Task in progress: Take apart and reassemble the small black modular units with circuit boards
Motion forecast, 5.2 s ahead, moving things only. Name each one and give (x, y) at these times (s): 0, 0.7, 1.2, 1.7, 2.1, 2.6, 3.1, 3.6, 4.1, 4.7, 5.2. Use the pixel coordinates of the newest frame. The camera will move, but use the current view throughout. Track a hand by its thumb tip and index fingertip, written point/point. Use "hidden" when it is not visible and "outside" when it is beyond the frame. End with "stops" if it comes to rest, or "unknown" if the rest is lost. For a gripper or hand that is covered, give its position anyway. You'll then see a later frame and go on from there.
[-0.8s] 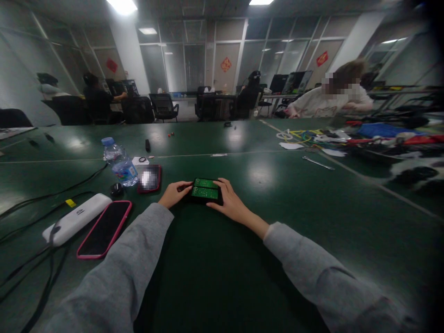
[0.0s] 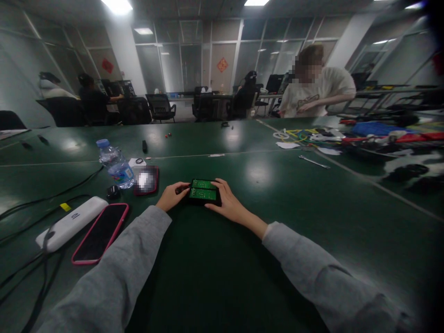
black plastic casing: (203, 201) (203, 202) (203, 202) (203, 203) (203, 203) (203, 203) (228, 181) (243, 177) (223, 184) (230, 180) (230, 182)
black plastic casing: (204, 189) (204, 190) (204, 189) (204, 190) (204, 190) (205, 191) (239, 175) (254, 173) (256, 177) stops
green circuit board with small screen: (203, 194) (203, 196) (204, 195) (203, 195) (203, 195) (204, 197) (232, 177) (246, 172) (223, 177) hidden hidden
green circuit board with small screen: (203, 184) (203, 186) (204, 186) (203, 185) (203, 185) (204, 186) (237, 171) (254, 170) stops
right hand: (207, 206)/(211, 184) (208, 207)/(211, 184) (209, 207)/(211, 184) (209, 207)/(211, 184) (208, 208)/(211, 184) (211, 208)/(213, 181) (232, 186)/(245, 171) (241, 181)/(252, 169) (226, 193)/(224, 180) (234, 184)/(235, 176) (230, 187)/(236, 177)

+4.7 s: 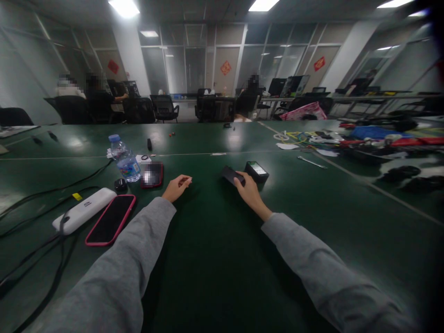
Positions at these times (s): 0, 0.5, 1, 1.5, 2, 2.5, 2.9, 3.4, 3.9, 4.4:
black plastic casing: (232, 176) (232, 177) (232, 176) (227, 177) (198, 176) (215, 168) (213, 173) (214, 169) (212, 174) (212, 175)
right hand: (236, 179)/(237, 172) (231, 182)/(237, 173) (239, 175)/(239, 179) (225, 183)/(231, 170) (195, 187)/(202, 171) (214, 175)/(222, 162) (214, 175)/(215, 165) (199, 186)/(198, 178) (213, 179)/(213, 171) (249, 168)/(265, 160)

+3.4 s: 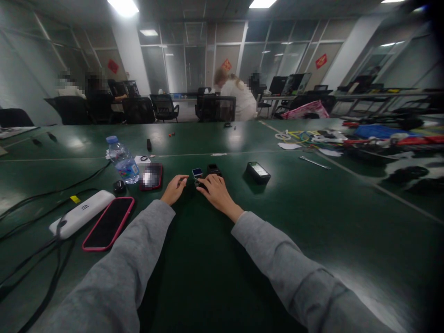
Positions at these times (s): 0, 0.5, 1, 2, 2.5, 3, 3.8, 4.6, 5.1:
black plastic casing: (258, 174) (258, 174) (256, 173) (248, 174) (233, 175) (243, 159) (253, 172) stops
green circuit board with small screen: (259, 169) (259, 169) (257, 169) (245, 175) (239, 176) (231, 178) (227, 176) (229, 171) (231, 171)
left hand: (186, 180)/(189, 177) (187, 180)/(189, 177) (187, 180)/(189, 178) (187, 181)/(190, 178) (188, 180)/(190, 178) (187, 181)/(190, 178) (187, 181)/(190, 179) (195, 186)/(195, 176) (198, 191)/(203, 183)
right hand: (198, 188)/(198, 180) (213, 181)/(213, 173) (250, 170)/(267, 162) (249, 178)/(258, 169) (232, 185)/(234, 170) (247, 172)/(250, 159) (230, 185)/(227, 171) (228, 180)/(228, 167) (216, 192)/(210, 181)

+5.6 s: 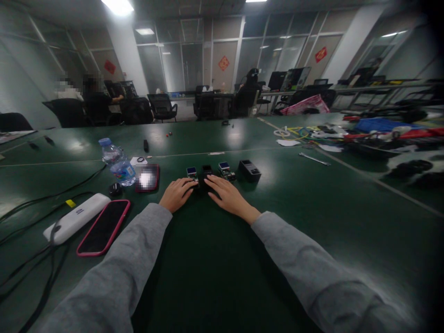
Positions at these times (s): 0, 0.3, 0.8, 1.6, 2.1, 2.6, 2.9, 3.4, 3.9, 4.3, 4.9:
right hand: (211, 194)/(205, 180) (211, 195)/(204, 180) (228, 179)/(230, 168) (239, 174)/(235, 169) (228, 177)/(225, 174) stops

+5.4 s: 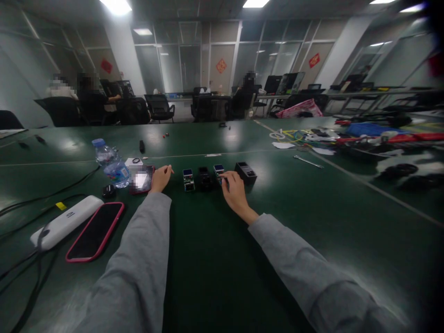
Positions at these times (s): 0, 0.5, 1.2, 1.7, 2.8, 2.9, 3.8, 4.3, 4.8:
black plastic casing: (246, 172) (246, 172) (241, 172) (240, 172) (237, 175) (236, 175) (239, 175) (268, 184) (424, 252)
left hand: (172, 167)/(174, 173) (157, 164)/(160, 166) (155, 168)/(158, 167) (156, 167)/(158, 166) (162, 165)/(164, 165) (170, 163)/(173, 164) (178, 173)/(182, 176) stops
right hand: (225, 181)/(221, 176) (224, 181)/(219, 177) (241, 174)/(245, 163) (240, 177)/(244, 169) (241, 173)/(243, 169) (243, 172)/(242, 170) (253, 168)/(248, 172) (270, 193)/(276, 179) unknown

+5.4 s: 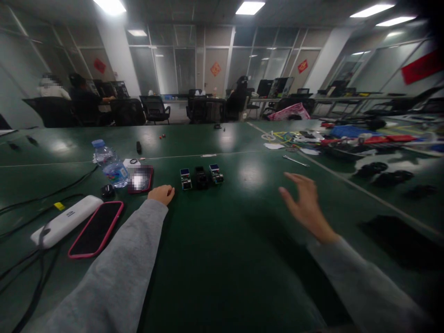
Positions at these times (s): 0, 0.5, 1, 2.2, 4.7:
right hand: (285, 192)/(288, 174) (218, 182)/(217, 179) (218, 181)/(221, 177) (225, 174)/(226, 172) unknown

